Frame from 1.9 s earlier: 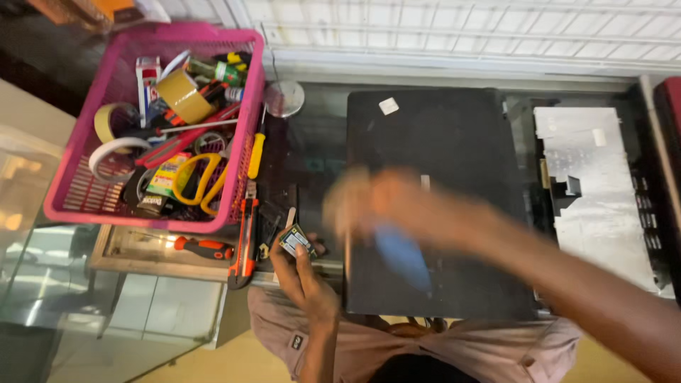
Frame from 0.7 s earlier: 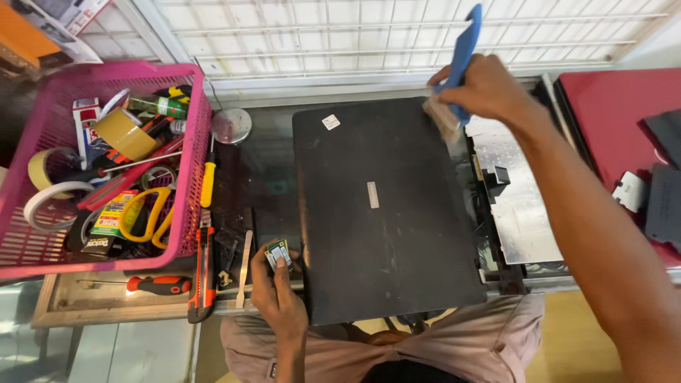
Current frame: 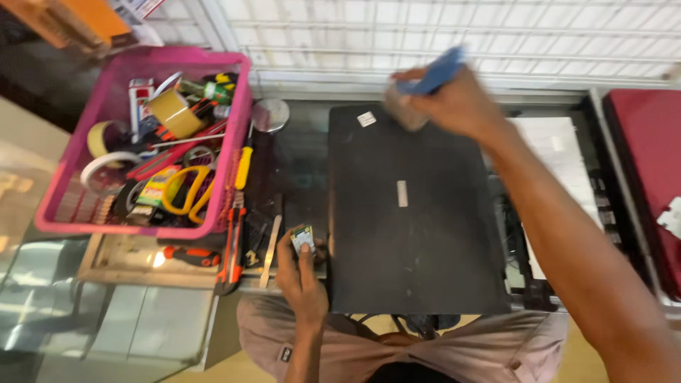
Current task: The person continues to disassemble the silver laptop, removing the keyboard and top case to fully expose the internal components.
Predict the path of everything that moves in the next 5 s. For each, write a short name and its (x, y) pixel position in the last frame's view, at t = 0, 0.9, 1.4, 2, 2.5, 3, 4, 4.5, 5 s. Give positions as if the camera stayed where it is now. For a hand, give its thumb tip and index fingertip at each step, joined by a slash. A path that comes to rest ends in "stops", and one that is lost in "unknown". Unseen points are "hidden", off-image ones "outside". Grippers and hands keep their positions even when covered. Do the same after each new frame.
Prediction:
blue-handled paintbrush: (424, 85) (499, 381) outside (635, 341) (631, 324) (627, 329) (612, 293) (610, 290) (572, 290)
green RAM sticks with white labels: (302, 238) (340, 238) (569, 257) outside outside outside stops
left hand: (303, 251)/(304, 237) (345, 250)/(331, 220) (561, 269)/(581, 253) outside outside (676, 143)/(637, 158) (442, 293)/(427, 255) (448, 293)/(429, 255) (448, 292)/(431, 255)
right hand: (407, 102)/(399, 84) outside (626, 374)/(613, 380) (617, 313)/(614, 298) (614, 304)/(602, 297) (607, 307)/(601, 299) (568, 273)/(558, 276) (578, 282)/(549, 271) (518, 293)/(514, 308)

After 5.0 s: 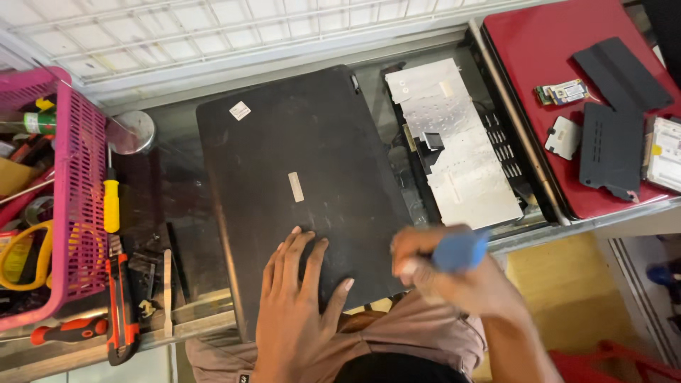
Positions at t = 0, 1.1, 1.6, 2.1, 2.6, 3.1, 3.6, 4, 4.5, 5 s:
blue-handled paintbrush: (452, 255) (482, 260) (421, 319) outside (311, 350) (188, 176) (304, 52) (357, 53) (428, 254) (483, 285)
left hand: (351, 285)/(327, 251) (349, 284)/(327, 250) (319, 279)/(320, 252) (221, 338)/(232, 283) (219, 364)/(205, 310) (275, 343)/(207, 312) (276, 342)/(226, 303) (279, 344)/(225, 303) (274, 344)/(225, 306) (278, 345)/(228, 308)
right hand: (399, 277)/(405, 290) (425, 268)/(416, 257) (362, 314)/(355, 298) (270, 367)/(262, 361) (277, 370)/(235, 345) (176, 207)/(150, 186) (296, 77)/(277, 65) (345, 76)/(339, 64) (388, 289)/(365, 273) (435, 283)/(415, 267)

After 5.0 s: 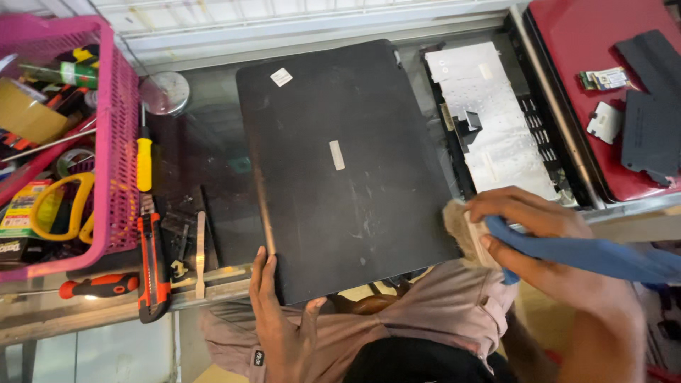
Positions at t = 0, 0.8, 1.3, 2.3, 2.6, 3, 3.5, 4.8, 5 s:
blue-handled paintbrush: (543, 247) (470, 315) (396, 356) (370, 362) (397, 258) (278, 110) (327, 331) (174, 250) (156, 250)
left hand: (321, 303)/(271, 264) (324, 297)/(275, 260) (267, 319)/(264, 266) (315, 375)/(316, 312) (316, 328)/(268, 294) (302, 305)/(272, 281) (270, 329)/(235, 291) (226, 301)/(126, 291) (205, 299)/(124, 282)
right hand: (489, 246)/(468, 230) (463, 302)/(460, 290) (386, 358)/(381, 335) (358, 359)/(341, 347) (364, 267)/(352, 231) (246, 138)/(229, 127) outside (404, 330)/(399, 314) (406, 305)/(386, 285)

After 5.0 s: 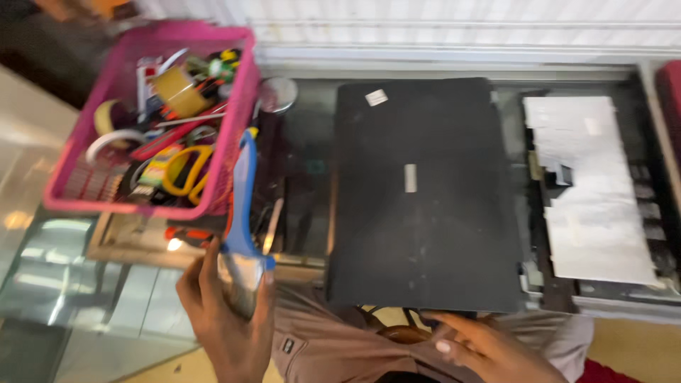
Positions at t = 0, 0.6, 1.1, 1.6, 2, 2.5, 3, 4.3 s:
blue-handled paintbrush: (240, 229) (261, 234) (293, 221) (292, 220) (285, 225) (279, 244) (314, 292) (323, 262)
silver laptop with black lid: (422, 191) (422, 191) (418, 197) (432, 185) (434, 182) (416, 215) (413, 185) (392, 161)
left hand: (266, 280)/(213, 248) (254, 287)/(271, 284) (289, 260)/(288, 247) (289, 275)/(285, 245) (276, 284)/(291, 249) (270, 305)/(294, 263) (302, 354)/(326, 298) (347, 297)/(341, 255)
right hand: (443, 345)/(426, 320) (460, 308)/(415, 329) (447, 305)/(426, 339) (489, 306)/(481, 312) (464, 275)/(480, 278) (507, 277)/(531, 291) (500, 197)/(515, 177) (480, 154)/(538, 155)

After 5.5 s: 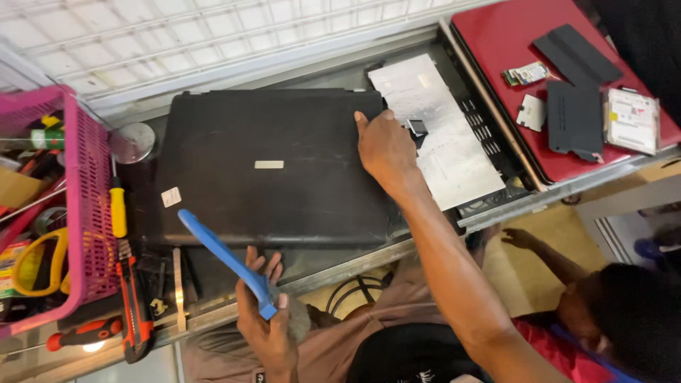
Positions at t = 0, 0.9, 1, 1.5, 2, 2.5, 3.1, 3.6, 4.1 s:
blue-handled paintbrush: (250, 279) (260, 282) (259, 281) (242, 286) (254, 280) (242, 318) (313, 350) (315, 315) (324, 305)
left hand: (282, 296)/(261, 266) (289, 300)/(252, 259) (292, 301)/(266, 266) (273, 309)/(256, 273) (282, 301)/(272, 282) (276, 360)/(264, 315) (312, 360)/(307, 350) (341, 326)/(301, 281) (359, 331)/(299, 270)
right hand: (358, 126)/(389, 126) (359, 122)/(387, 146) (361, 124)/(387, 156) (294, 250)/(298, 199) (288, 246)/(288, 211) (288, 249)/(288, 214) (290, 232)/(270, 195) (262, 257)/(247, 195) (264, 259)/(235, 219)

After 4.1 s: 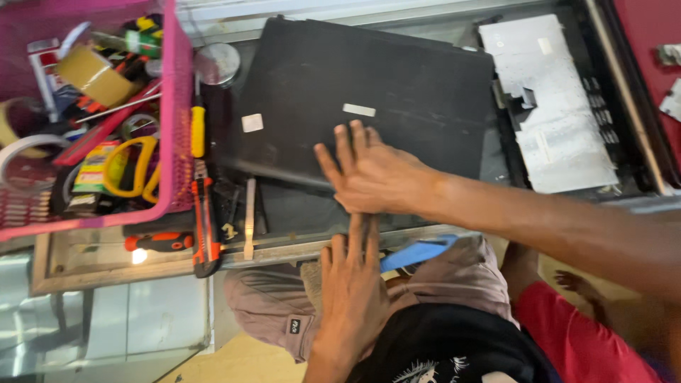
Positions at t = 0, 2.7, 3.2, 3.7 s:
blue-handled paintbrush: (392, 261) (378, 235) (385, 233) (404, 202)
silver laptop with black lid: (359, 112) (345, 118) (354, 104) (387, 107)
left hand: (423, 294)/(373, 220) (362, 247)/(365, 193) (384, 255)/(371, 190) (399, 233)/(397, 181)

